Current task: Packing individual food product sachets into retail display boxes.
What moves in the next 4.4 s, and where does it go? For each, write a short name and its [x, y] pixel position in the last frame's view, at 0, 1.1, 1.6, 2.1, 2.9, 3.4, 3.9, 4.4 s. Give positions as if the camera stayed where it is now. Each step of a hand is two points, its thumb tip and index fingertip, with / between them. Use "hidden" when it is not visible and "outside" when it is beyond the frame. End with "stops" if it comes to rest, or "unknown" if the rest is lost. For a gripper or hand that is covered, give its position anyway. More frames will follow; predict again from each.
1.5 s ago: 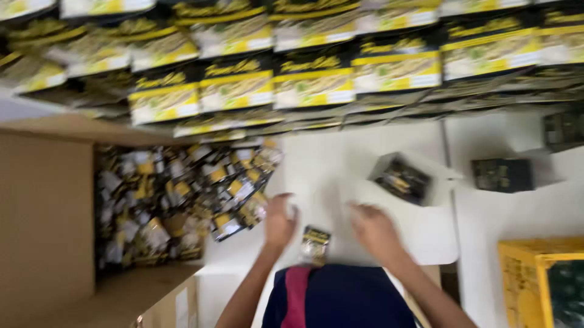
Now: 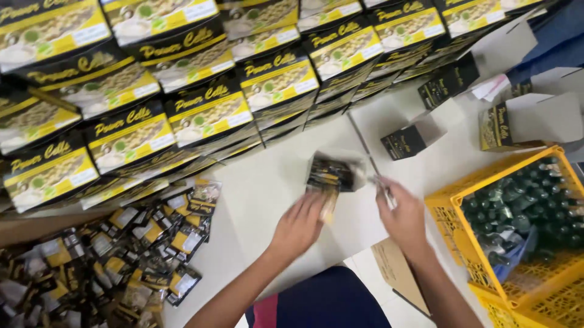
black and yellow Power Cells display box: [334, 173] [327, 163] [330, 170] [330, 170] [330, 170] [330, 170] [334, 170] [331, 176]
black and yellow sachet: [327, 204] [310, 169] hidden hidden hidden hidden hidden hidden
black and yellow sachet: [385, 192] [321, 158] hidden hidden hidden hidden hidden hidden
black and yellow sachet: hidden hidden [239, 208] [292, 233] [299, 242] [333, 235] [342, 161] hidden
black and yellow sachet: hidden hidden [208, 224] [248, 223] [264, 247] [291, 233] hidden hidden
left hand: [317, 219]/[320, 195] [321, 200]/[321, 178] [256, 237]/[237, 218] [251, 249]/[229, 225] [286, 264]/[273, 233] [285, 248]/[288, 230] [325, 172]/[325, 163] [328, 168]/[325, 161]
right hand: [379, 193]/[379, 178] [333, 169]/[332, 160] [254, 240]/[253, 220] [284, 252]/[283, 225] [292, 253]/[298, 226] [338, 241]/[336, 232] [353, 165]/[344, 155] [335, 160]/[336, 163]

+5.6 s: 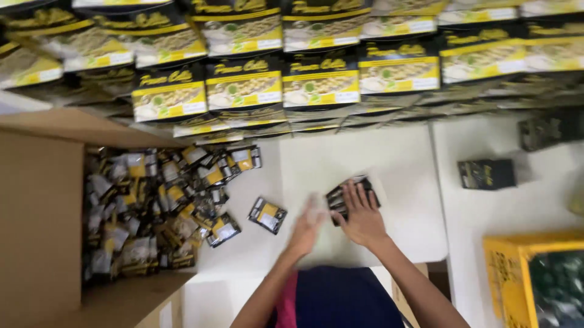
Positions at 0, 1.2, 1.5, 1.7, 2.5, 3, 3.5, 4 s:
black and yellow Power Cells display box: [352, 198] [353, 204] [354, 205] [352, 201] [343, 207] [340, 212] stops
black and yellow sachet: [267, 215] [357, 198] hidden hidden hidden hidden hidden hidden
left hand: [323, 214]/[311, 194] [340, 227]/[320, 206] [337, 223]/[323, 196] [330, 222]/[321, 193] [333, 211]/[314, 169] [314, 235]/[330, 207] [319, 225]/[333, 209] [323, 232]/[332, 213]
right hand: [334, 214]/[349, 185] [336, 226]/[343, 201] [337, 222]/[352, 192] [336, 219]/[354, 194] [357, 216]/[400, 186] [352, 241]/[356, 214] [353, 237]/[351, 220] [359, 238]/[350, 221]

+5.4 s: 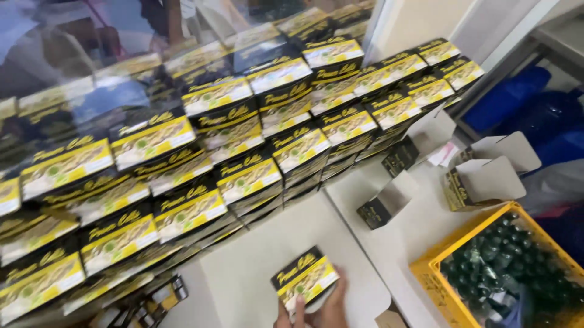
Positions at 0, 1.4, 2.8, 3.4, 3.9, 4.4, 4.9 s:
open black Power Cells display box: [381, 208] [381, 208] [381, 208] [381, 208] [381, 208] [381, 208] [346, 221]
open black and yellow display box with raised lid: [474, 186] [474, 186] [474, 186] [474, 186] [474, 186] [458, 193] [411, 210]

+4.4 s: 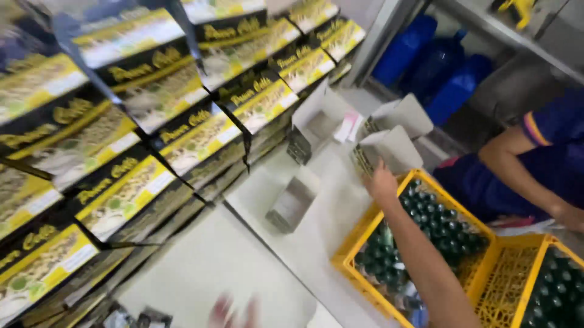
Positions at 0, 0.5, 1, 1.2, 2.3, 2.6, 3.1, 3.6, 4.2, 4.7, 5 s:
open black Power Cells display box: [291, 206] [272, 217] [230, 224] stops
open black and yellow display box with raised lid: [376, 155] [336, 187] [329, 183] stops
open black display box with grey interior: [392, 118] [392, 118] [364, 132] [330, 127] hidden hidden hidden hidden hidden hidden hidden
right hand: [367, 179]/[378, 166] [360, 224]/[348, 200] [362, 145]/[368, 139] [331, 156]/[331, 145] outside outside outside outside outside outside outside/[116, 327]

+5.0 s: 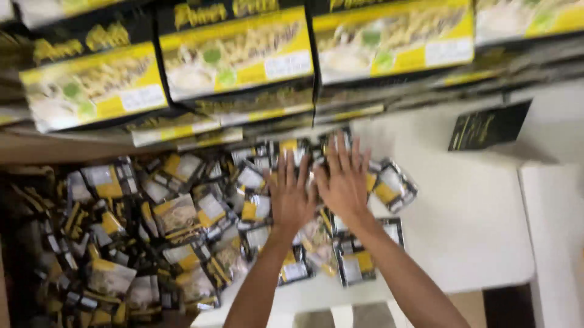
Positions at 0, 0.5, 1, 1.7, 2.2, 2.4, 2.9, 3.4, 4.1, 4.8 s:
open black Power Cells display box: [490, 133] [490, 133] [489, 171] [504, 155] [504, 155] [504, 155] [500, 152] [478, 164] [472, 156] [472, 156]
black and yellow sachet: hidden [360, 276] [365, 269] [394, 266] [398, 259] [402, 263] [474, 163] hidden hidden hidden
black and yellow sachet: hidden [389, 247] [389, 247] [444, 247] [451, 246] [463, 264] [520, 161] hidden hidden hidden
black and yellow sachet: [394, 185] [394, 185] [394, 185] [394, 185] [394, 185] [394, 185] [394, 185] [394, 185] [436, 214] [468, 269]
black and yellow sachet: hidden [360, 179] [360, 179] [360, 179] [360, 179] [360, 179] [360, 179] [360, 179] [375, 194] [391, 239]
left hand: [311, 188]/[303, 159] [332, 198]/[322, 166] [397, 278]/[363, 260] [404, 286]/[377, 266] [413, 295]/[403, 256] [402, 282]/[407, 259] [486, 182]/[484, 167] [482, 199]/[492, 166] [394, 208]/[383, 193] [404, 262]/[408, 236]
right hand: [317, 172]/[331, 143] [481, 187]/[518, 164] [515, 217]/[513, 207] [458, 276]/[461, 250] [449, 267]/[444, 230] [475, 268]/[476, 234] [551, 179]/[527, 162] [486, 190]/[480, 181] [461, 237]/[458, 226] [469, 281]/[485, 232]

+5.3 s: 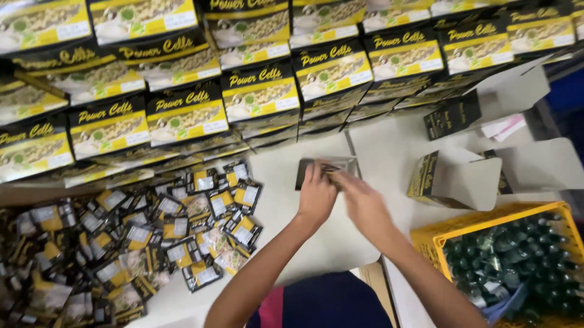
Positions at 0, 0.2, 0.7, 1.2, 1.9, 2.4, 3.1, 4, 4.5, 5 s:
black and yellow sachet: [246, 195] [246, 195] [246, 195] [232, 199] [312, 230] [316, 242] [323, 177] hidden hidden hidden
black and yellow sachet: [243, 230] [243, 230] [243, 230] [228, 239] [295, 257] [282, 249] [307, 180] hidden hidden hidden
black and yellow sachet: hidden hidden hidden hidden hidden hidden hidden [213, 244] [260, 253] [299, 247]
black and yellow sachet: hidden hidden hidden hidden hidden hidden hidden [193, 249] [224, 246] [266, 245]
left hand: [331, 188]/[329, 176] [318, 190]/[317, 186] [316, 201]/[314, 180] [248, 251]/[240, 239] [295, 271]/[299, 249] [283, 272]/[283, 246] [315, 192]/[313, 181] [219, 255]/[198, 244] [240, 251]/[223, 248] [267, 273]/[268, 244]
right hand: [351, 192]/[341, 172] [331, 182]/[322, 172] [321, 188]/[321, 179] [235, 221]/[225, 201] [311, 239]/[315, 220] [318, 246]/[324, 221] [331, 183]/[323, 175] [266, 251]/[269, 242] [281, 247]/[273, 243] [303, 256]/[296, 230]

